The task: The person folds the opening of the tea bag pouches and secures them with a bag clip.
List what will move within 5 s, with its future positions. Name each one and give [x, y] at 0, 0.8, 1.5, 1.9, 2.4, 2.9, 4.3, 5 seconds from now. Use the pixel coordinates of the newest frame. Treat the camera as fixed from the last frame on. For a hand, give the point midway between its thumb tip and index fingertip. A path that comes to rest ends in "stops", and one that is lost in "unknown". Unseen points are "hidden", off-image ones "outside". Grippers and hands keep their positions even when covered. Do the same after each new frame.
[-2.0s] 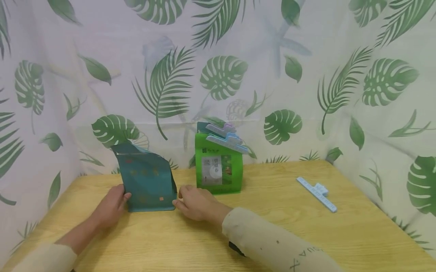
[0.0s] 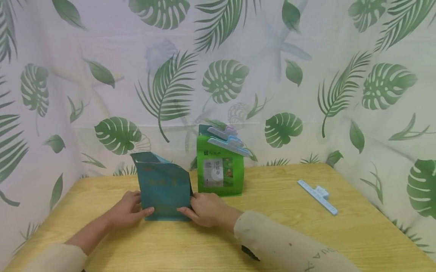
dark teal tea pouch: [164, 190] [180, 190] [197, 190] [209, 188] [222, 186] stops
left hand: [167, 197] [180, 200] [193, 200] [200, 197] [211, 196] [215, 196] [212, 195] [212, 156]
right hand: [198, 205] [212, 206] [228, 206] [236, 205] [248, 203] [247, 200] [253, 198] [255, 167]

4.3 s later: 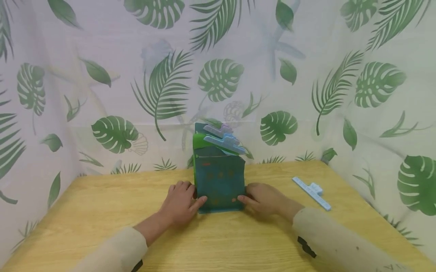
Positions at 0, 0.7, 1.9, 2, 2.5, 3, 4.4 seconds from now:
left hand: [209, 193] [208, 154] [227, 150] stops
right hand: [249, 195] [251, 164] [237, 161] [239, 162] [243, 159] [268, 152] [315, 182]

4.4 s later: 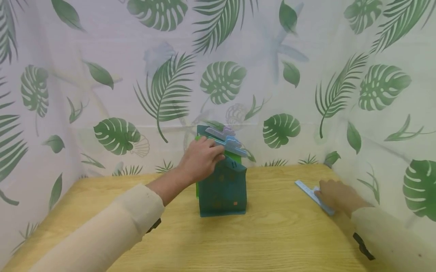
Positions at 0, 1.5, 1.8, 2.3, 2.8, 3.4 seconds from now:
light blue bag clip: [315, 196] [274, 164] [269, 165] [264, 170] [259, 170] [246, 167]
right hand: [318, 186] [279, 158] [275, 160] [272, 164] [268, 163] [256, 162]

